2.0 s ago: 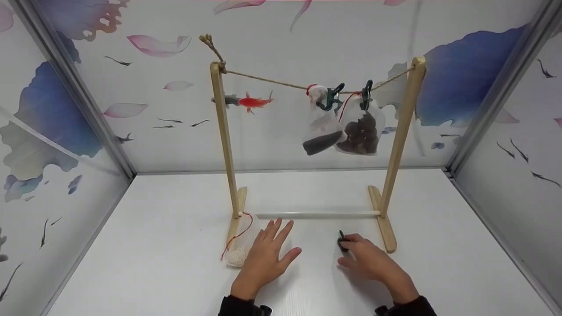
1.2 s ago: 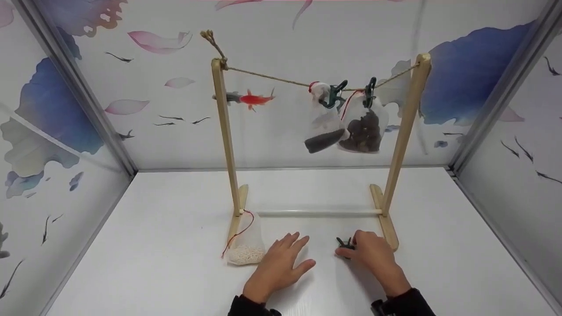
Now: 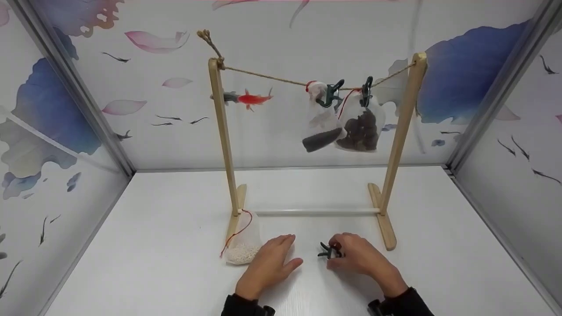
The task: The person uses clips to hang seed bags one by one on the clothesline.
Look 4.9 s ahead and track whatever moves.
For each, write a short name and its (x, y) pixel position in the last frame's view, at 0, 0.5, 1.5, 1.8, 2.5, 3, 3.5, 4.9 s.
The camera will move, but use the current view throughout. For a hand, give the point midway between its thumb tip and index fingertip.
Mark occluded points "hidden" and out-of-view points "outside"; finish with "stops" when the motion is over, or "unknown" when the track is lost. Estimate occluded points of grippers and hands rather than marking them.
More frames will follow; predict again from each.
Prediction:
dark green plastic clip: (329, 251) (315, 251) (313, 253) (313, 251) (313, 250) (311, 249) (305, 247) (239, 228)
left hand: (302, 247) (310, 248) (311, 252) (311, 251) (310, 250) (310, 250) (302, 244) (234, 229)
right hand: (332, 255) (318, 253) (316, 254) (315, 252) (315, 252) (315, 252) (314, 251) (265, 243)

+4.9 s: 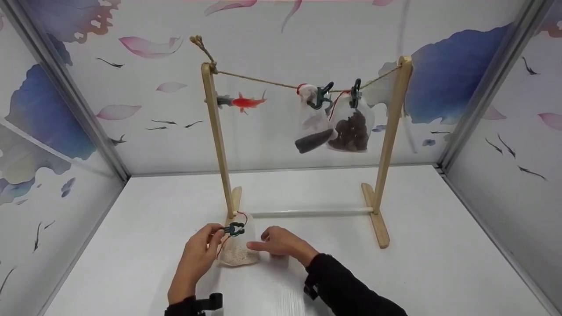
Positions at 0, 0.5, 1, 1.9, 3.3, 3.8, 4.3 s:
dark green plastic clip: (234, 229) (232, 229) (231, 229) (235, 223) (227, 122) (235, 97) (225, 98)
mesh bag of pale seeds: (239, 246) (240, 245) (240, 246) (265, 222) (266, 130) (262, 118) (262, 117)
left hand: (230, 231) (227, 231) (226, 231) (231, 228) (221, 125) (229, 102) (221, 104)
right hand: (261, 244) (251, 236) (253, 239) (270, 215) (271, 123) (268, 108) (268, 107)

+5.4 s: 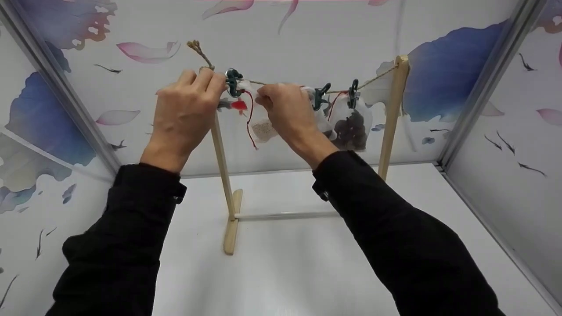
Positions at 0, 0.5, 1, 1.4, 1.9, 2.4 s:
dark green plastic clip: (233, 83) (241, 84) (244, 90) (256, 91) stops
left hand: (222, 85) (235, 86) (244, 88) (246, 91) (251, 109) (261, 137)
right hand: (261, 101) (264, 95) (267, 105) (265, 114) (273, 121) (283, 142)

